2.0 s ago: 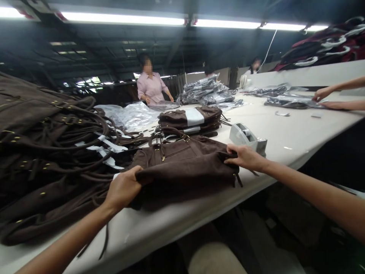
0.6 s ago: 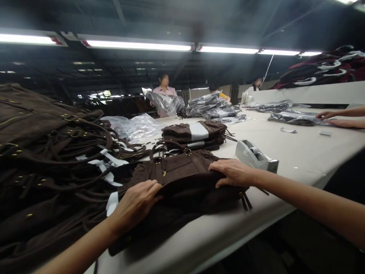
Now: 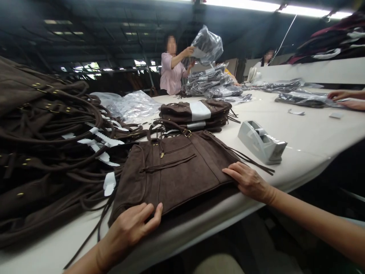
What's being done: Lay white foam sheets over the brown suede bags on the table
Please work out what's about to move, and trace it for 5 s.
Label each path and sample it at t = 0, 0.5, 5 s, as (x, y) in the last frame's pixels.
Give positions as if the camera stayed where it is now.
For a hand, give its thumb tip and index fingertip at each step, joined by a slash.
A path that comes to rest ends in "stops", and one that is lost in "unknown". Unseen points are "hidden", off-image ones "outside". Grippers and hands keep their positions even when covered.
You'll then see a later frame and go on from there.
brown suede bag: (174, 174) (174, 174) (189, 173)
left hand: (150, 215)/(164, 208) (158, 234)/(163, 203) unknown
right hand: (235, 177)/(221, 171) (232, 180)/(219, 170) (223, 133)/(221, 140)

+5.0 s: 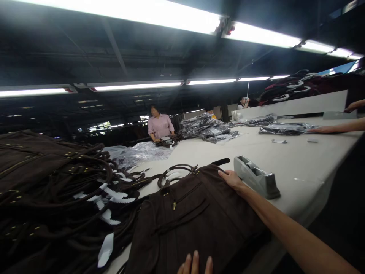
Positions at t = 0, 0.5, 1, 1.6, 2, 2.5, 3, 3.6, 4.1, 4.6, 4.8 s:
brown suede bag: (194, 221) (197, 208) (201, 221) (205, 219) (202, 214) (200, 219) (210, 215) (216, 210) (210, 216) (207, 215) (206, 208)
right hand: (218, 171)/(219, 177) (223, 171)/(224, 177) (223, 173)/(224, 176) (221, 184)/(220, 181) (153, 216)/(167, 226) (156, 220)/(158, 214) (165, 214)/(163, 208) (174, 212)/(170, 203) (154, 235)/(154, 224) (147, 227)/(147, 238) (162, 228)/(155, 237)

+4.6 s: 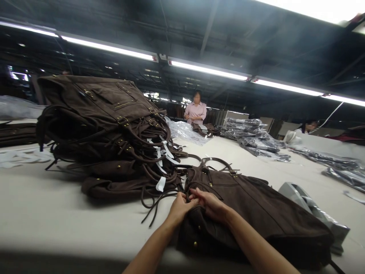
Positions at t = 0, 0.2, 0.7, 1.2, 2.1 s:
brown suede bag: (251, 213) (249, 208) (244, 208) (244, 210) (248, 213)
left hand: (197, 200)/(188, 199) (194, 202)/(187, 199) (186, 200)/(186, 202) (188, 204)/(186, 198) (189, 201)/(193, 199)
right hand: (195, 189)/(191, 196) (202, 196)/(195, 199) (194, 180)/(192, 184) (191, 178)/(189, 183) (188, 182)/(189, 185)

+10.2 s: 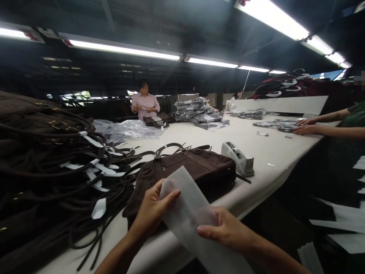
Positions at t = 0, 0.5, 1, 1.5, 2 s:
white foam sheet: (197, 222) (278, 224) (262, 211) (226, 207) (225, 206)
left hand: (180, 190)/(178, 189) (198, 189)/(200, 167) (188, 202)/(203, 190) (189, 205)/(202, 190) (182, 206)/(194, 189)
right hand: (199, 234)/(192, 225) (279, 210)/(270, 212) (259, 187)/(253, 194) (214, 161)/(212, 162) (218, 162)/(216, 163)

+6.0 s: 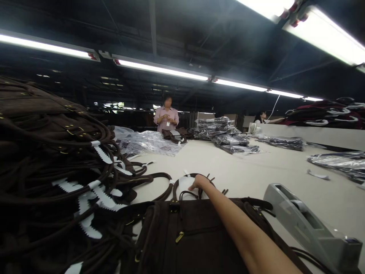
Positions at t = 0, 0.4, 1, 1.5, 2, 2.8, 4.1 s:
white foam sheet: (189, 185) (190, 174) (197, 167) (203, 241) (213, 257) (214, 260) (216, 252)
right hand: (190, 192)/(195, 183) (194, 176)/(197, 176) (199, 163)/(202, 164) (217, 268)/(214, 269) outside outside unknown

